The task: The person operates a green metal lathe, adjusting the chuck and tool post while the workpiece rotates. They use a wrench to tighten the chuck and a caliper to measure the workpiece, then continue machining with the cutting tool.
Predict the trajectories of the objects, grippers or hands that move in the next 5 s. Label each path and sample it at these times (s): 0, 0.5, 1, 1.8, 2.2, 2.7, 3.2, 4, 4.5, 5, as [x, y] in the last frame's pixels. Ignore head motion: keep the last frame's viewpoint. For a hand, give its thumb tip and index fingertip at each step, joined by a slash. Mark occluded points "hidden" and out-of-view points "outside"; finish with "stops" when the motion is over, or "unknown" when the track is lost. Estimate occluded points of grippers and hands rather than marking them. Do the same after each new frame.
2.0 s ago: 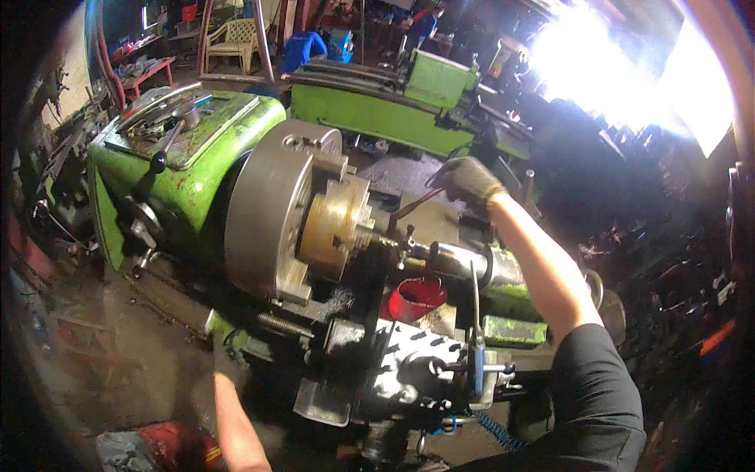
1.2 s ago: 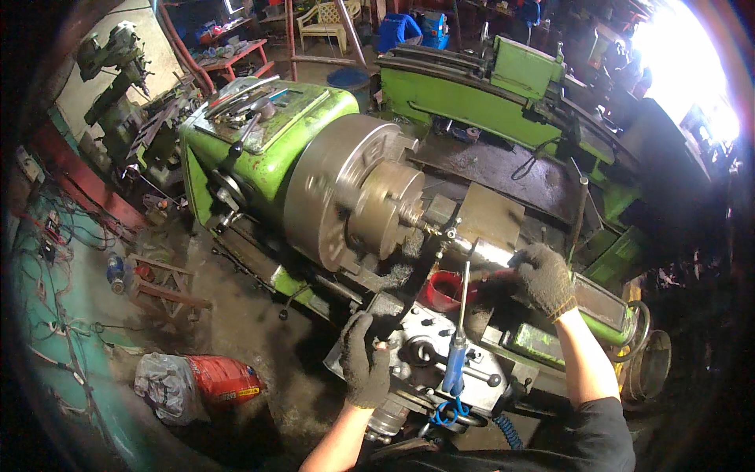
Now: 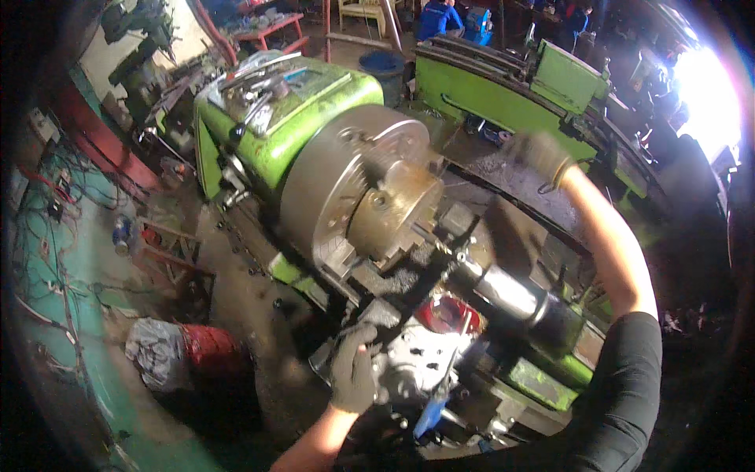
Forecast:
thin reddish-handled brush: [444, 215] [447, 208] [461, 223] [485, 289] [494, 318] [483, 315] [470, 311] [463, 323] [468, 323] [492, 314]
left hand: [363, 349]/[369, 336] [362, 340]/[365, 321] [293, 302]/[276, 290] [300, 326]/[293, 309] [326, 326]/[324, 316] [432, 292]/[429, 286] [441, 301]/[435, 291] [441, 302]/[435, 298] [409, 330]/[401, 306] [417, 339]/[409, 331]
right hand: [507, 167]/[507, 163] [460, 193]/[470, 194] [463, 189]/[467, 191] [545, 308]/[553, 301] [490, 321]/[510, 313] [478, 317]/[486, 311] [480, 333]/[484, 322] [477, 336]/[477, 324] [486, 336]/[489, 321] [527, 322]/[528, 317]

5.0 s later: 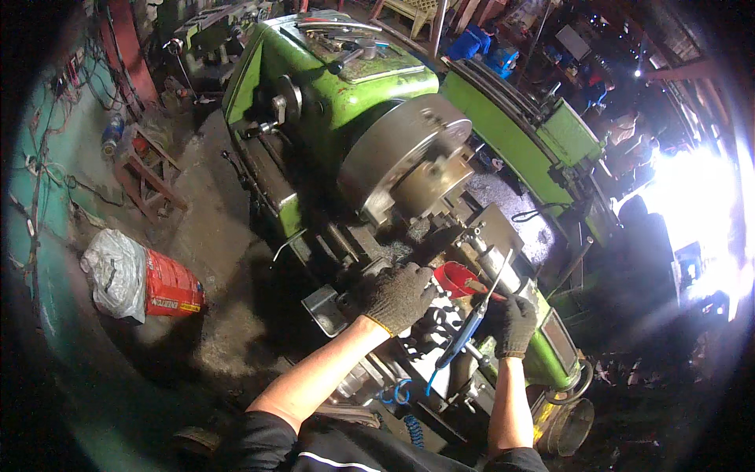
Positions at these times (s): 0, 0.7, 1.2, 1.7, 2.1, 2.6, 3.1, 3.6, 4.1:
thin reddish-handled brush: [483, 289] [478, 217] [473, 218] [476, 215] [475, 215] [460, 222] [456, 221] [462, 228] [464, 221]
bent metal lathe control lever: [285, 245] [285, 245] [285, 245] [285, 245] [285, 245] [288, 248] [291, 235] [288, 224] [289, 224]
left hand: [433, 289]/[425, 283] [436, 294]/[429, 287] [436, 294]/[429, 290] [435, 295]/[428, 287] [391, 268]/[387, 255] [290, 271]/[273, 265] [288, 236]/[287, 249] [285, 214]/[292, 219] [285, 215]/[292, 218]
right hand: [510, 300]/[510, 298] [502, 217]/[500, 216] [491, 225]/[489, 217] [499, 213]/[494, 209] [490, 214]/[488, 211] [472, 252]/[469, 229] [465, 256]/[460, 232] [455, 249]/[474, 237] [467, 243]/[480, 236]

